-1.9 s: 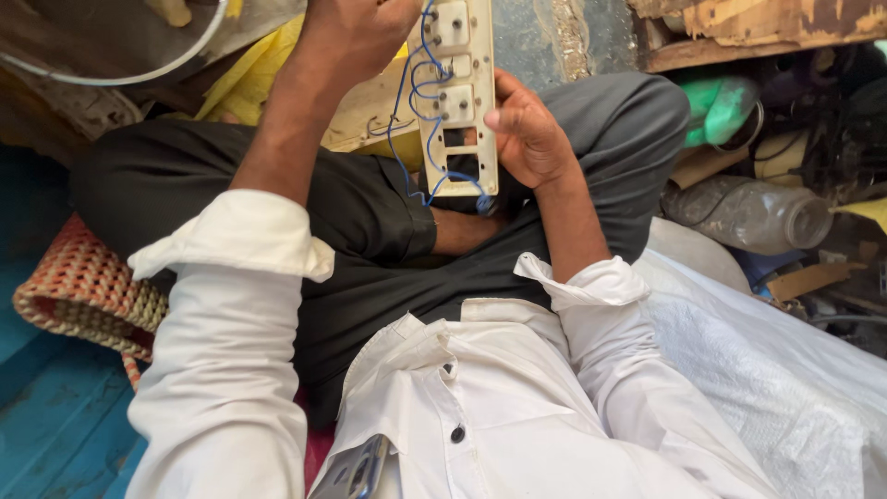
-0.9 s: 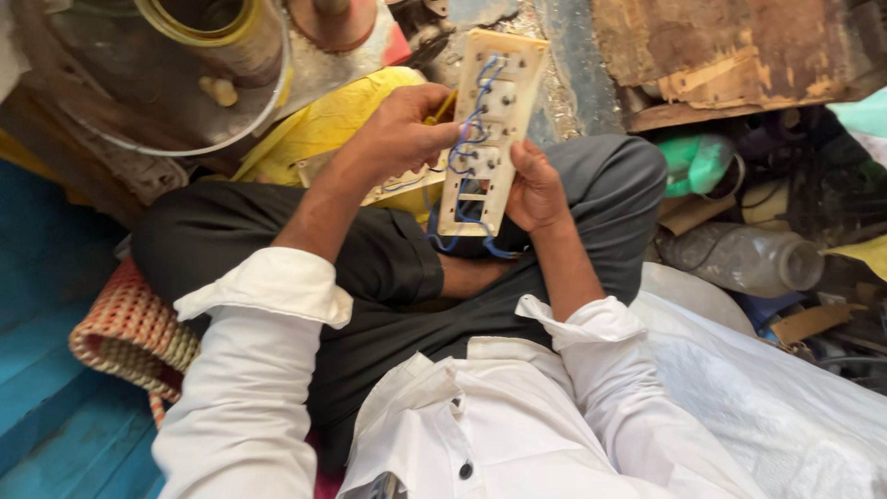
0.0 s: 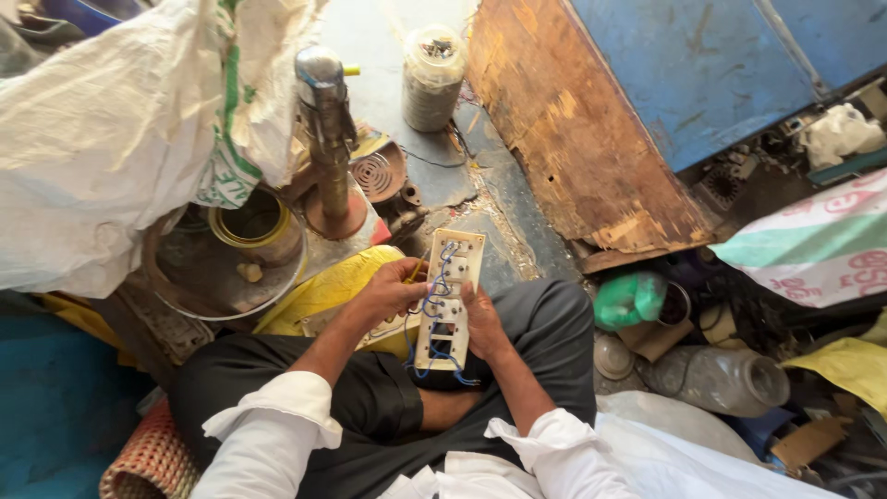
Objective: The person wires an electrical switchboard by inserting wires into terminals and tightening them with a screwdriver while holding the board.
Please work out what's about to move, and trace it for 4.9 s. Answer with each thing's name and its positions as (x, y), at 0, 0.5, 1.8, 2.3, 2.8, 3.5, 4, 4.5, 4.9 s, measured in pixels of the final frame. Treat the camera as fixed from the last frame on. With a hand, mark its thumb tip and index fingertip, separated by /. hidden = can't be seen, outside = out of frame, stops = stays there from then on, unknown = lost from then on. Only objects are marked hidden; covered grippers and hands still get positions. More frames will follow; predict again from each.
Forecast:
cream switchboard panel with blue wiring: (449, 301) (453, 288) (454, 279) (439, 265) (446, 276) (490, 236) (469, 235) (468, 236) (436, 270)
yellow screwdriver: (417, 269) (416, 266) (418, 260) (398, 253) (412, 247) (410, 257) (408, 264) (399, 250) (353, 268)
left hand: (433, 289)/(437, 278) (434, 283)/(438, 269) (435, 278)/(437, 266) (418, 259)/(420, 253) (425, 258)/(429, 255) (469, 319)/(461, 289) (408, 277)/(408, 268) (417, 269)/(421, 257) (369, 291)/(377, 272)
right hand: (469, 286)/(446, 285) (473, 283)/(448, 278) (471, 278)/(454, 270) (466, 281)/(444, 275) (481, 305)/(421, 302) (498, 286)/(474, 257) (462, 284)/(471, 259) (460, 287)/(466, 262) (467, 291)/(459, 271)

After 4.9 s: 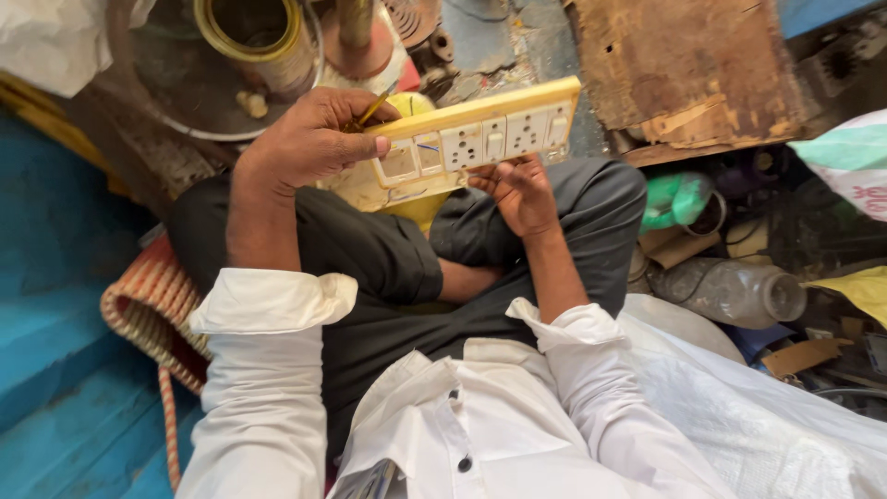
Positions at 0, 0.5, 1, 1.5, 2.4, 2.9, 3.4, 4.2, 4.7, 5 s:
cream switchboard panel with blue wiring: (474, 133) (454, 141) (447, 128) (551, 159) (530, 128) (503, 120) (516, 128) (496, 133) (480, 144) (473, 140)
yellow screwdriver: (370, 111) (352, 119) (338, 125) hidden hidden hidden hidden (384, 132) (415, 130) (455, 164)
short blue wire piece: hidden hidden hidden hidden hidden hidden hidden (402, 118) (468, 121) (475, 131)
left hand: (389, 145)/(401, 122) (370, 146)/(381, 127) (368, 150)/(379, 130) (519, 239)/(511, 216) (386, 189)/(390, 185) (406, 195)/(407, 193) (358, 186)/(360, 177) (391, 129)/(384, 127) (452, 141)/(441, 132) (479, 180)/(457, 172)
right hand: (506, 167)/(498, 140) (513, 159)/(501, 134) (519, 157)/(509, 126) (571, 157)/(507, 136) (578, 163)/(490, 111) (537, 143)/(470, 110) (556, 131)/(483, 121) (533, 139)/(461, 132) (512, 154)/(458, 145) (489, 153)/(454, 150)

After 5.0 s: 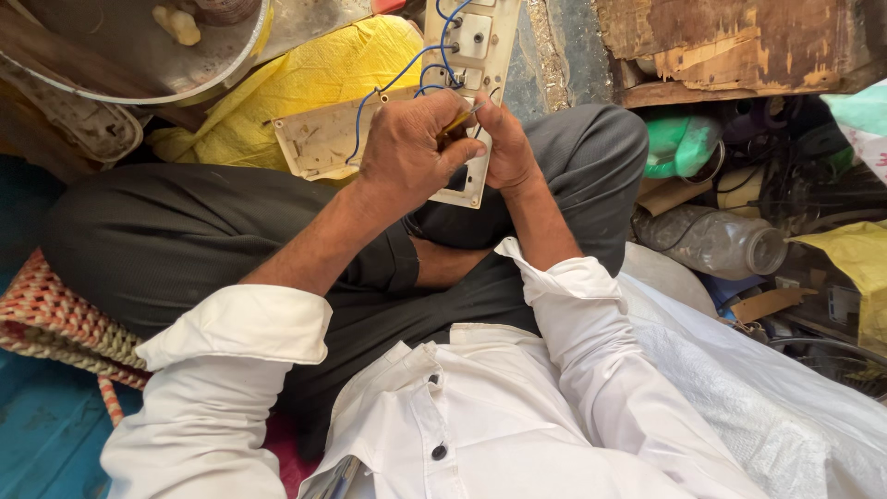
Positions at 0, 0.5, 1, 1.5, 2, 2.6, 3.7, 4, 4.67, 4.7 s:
cream switchboard panel with blue wiring: (471, 86) (472, 94) (458, 112) (462, 106) (470, 98) (468, 96) (474, 96) stops
yellow screwdriver: (455, 123) (438, 102) (426, 89) (414, 77) (411, 93) (422, 98) (441, 136) (425, 110) (431, 113) (416, 103)
short blue wire piece: (482, 84) (487, 95) (474, 118) (476, 115) (482, 105) (482, 106) (477, 124) stops
left hand: (482, 145)/(456, 134) (478, 111)/(456, 106) (432, 60)/(417, 72) (443, 80)/(427, 92) (436, 111)/(401, 105) (453, 133)/(439, 132) (460, 151)/(461, 112) (451, 128)/(447, 98) (441, 110)/(433, 110) (437, 103)/(433, 102)
right hand: (491, 105)/(448, 96) (469, 105)/(439, 93) (462, 134)/(421, 110) (465, 125)/(433, 98) (475, 112)/(435, 97) (478, 111)/(448, 98) (478, 109)/(451, 94) (495, 100)/(457, 89) (485, 103)/(445, 90) (487, 103)/(443, 92)

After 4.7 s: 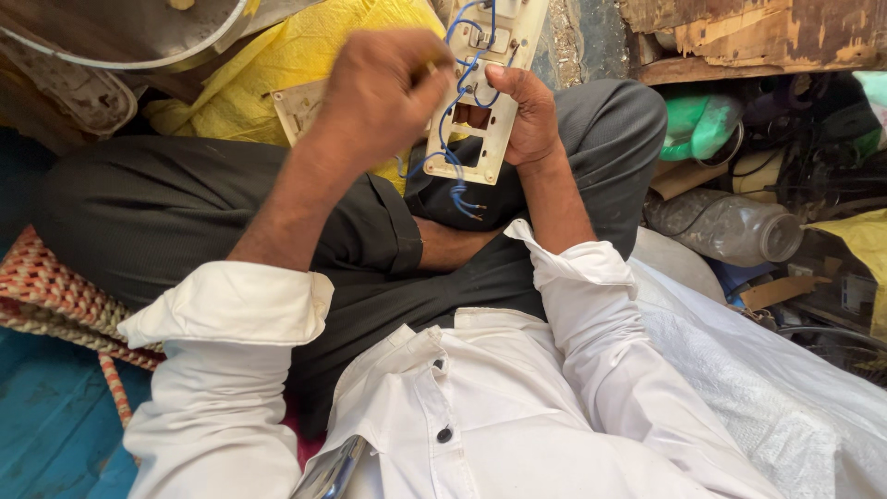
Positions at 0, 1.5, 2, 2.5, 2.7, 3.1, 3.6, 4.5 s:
cream switchboard panel with blue wiring: (489, 64) (497, 63) (451, 75) (422, 68) (431, 69) (429, 71) (443, 79) (437, 71)
yellow screwdriver: (424, 69) (392, 39) (394, 36) (384, 41) (388, 44) hidden hidden (428, 82)
short blue wire piece: (496, 96) (501, 101) (447, 114) (435, 92) hidden hidden hidden hidden
left hand: (447, 70)/(442, 69) (418, 71)/(419, 61) (426, 85)/(430, 75) (407, 84)/(414, 66) (408, 91)/(412, 64) (421, 89)/(449, 73) (413, 76)/(415, 76) (399, 79)/(401, 79)
right hand: (499, 71)/(454, 59) (506, 78)/(455, 65) (445, 94)/(426, 83) (443, 82)/(462, 51) (419, 122)/(427, 96) (438, 103)/(439, 88) (444, 102)/(457, 80) (428, 97)/(437, 76)

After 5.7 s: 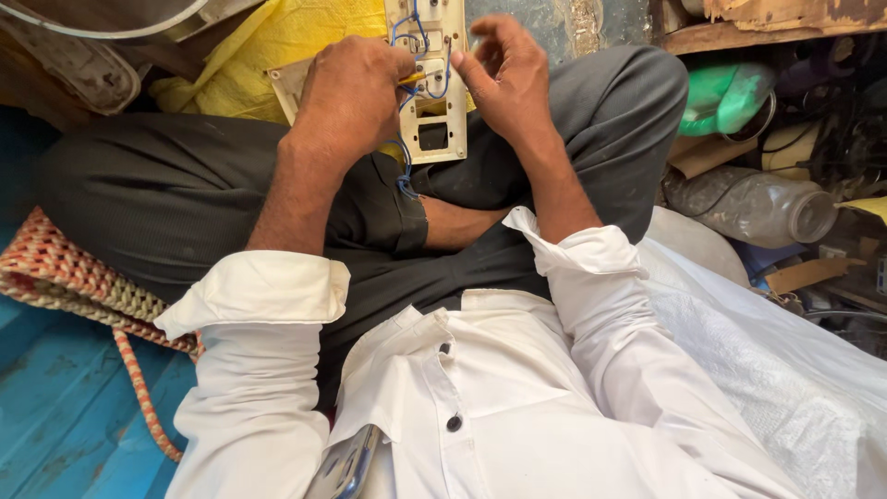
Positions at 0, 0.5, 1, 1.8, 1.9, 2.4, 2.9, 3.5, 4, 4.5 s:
yellow screwdriver: (413, 78) (416, 61) (411, 42) (400, 29) (398, 31) (378, 44) (389, 50) (382, 41) (363, 26) (394, 35)
left hand: (399, 88)/(402, 79) (407, 70)/(408, 60) (414, 60)/(406, 56) (412, 50)/(405, 32) (409, 53)/(401, 33) (396, 93)/(371, 77) (394, 82)/(393, 73) (395, 62)/(390, 60) (384, 42)/(385, 60) (419, 56)/(420, 62)
right hand: (457, 51)/(474, 27) (426, 80)/(434, 82) (424, 79)/(443, 40) (493, 20)/(484, 32) (476, 23)/(481, 29) (446, 53)/(455, 45) (421, 99)/(427, 78) (420, 102)/(428, 91) (408, 149)/(410, 134) (400, 118)/(408, 107)

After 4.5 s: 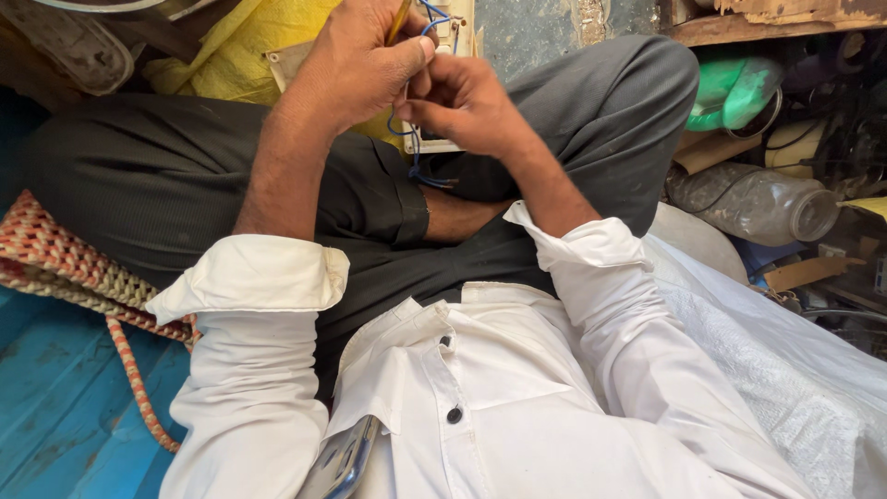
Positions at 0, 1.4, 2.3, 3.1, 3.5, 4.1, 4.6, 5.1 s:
yellow screwdriver: (399, 21) (378, 28) (393, 35) (394, 36) (398, 41) (407, 74) (407, 82) (398, 34)
left hand: (424, 45)/(425, 50) (406, 71)/(402, 53) (424, 69)/(413, 51) (420, 69)/(411, 51) (418, 81)/(411, 62) (396, 107)/(398, 88) (389, 120)/(400, 90) (419, 70)/(407, 60)
right hand: (402, 108)/(410, 97) (412, 81)/(408, 68) (426, 68)/(430, 66) (413, 74)/(424, 70) (469, 33)/(479, 26) (453, 37)/(464, 22) (439, 59)/(440, 54) (431, 72)/(430, 59)

